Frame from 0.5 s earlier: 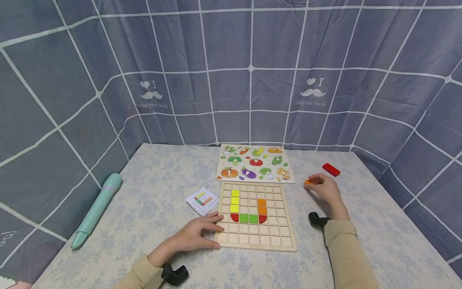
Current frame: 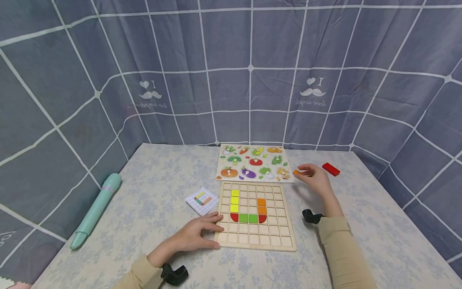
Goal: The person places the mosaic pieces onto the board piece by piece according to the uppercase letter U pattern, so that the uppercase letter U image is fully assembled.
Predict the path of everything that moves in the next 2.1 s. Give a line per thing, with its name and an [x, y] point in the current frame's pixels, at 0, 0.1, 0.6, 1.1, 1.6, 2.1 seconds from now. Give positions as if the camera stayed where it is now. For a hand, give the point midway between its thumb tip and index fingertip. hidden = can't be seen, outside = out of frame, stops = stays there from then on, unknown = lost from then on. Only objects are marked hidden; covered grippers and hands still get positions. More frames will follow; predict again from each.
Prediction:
orange square mosaic tile: [297, 173] [293, 172] [271, 172] [259, 185] [260, 192] hidden
right hand: [294, 172] [291, 171] [269, 172] [257, 185] [257, 193] unknown

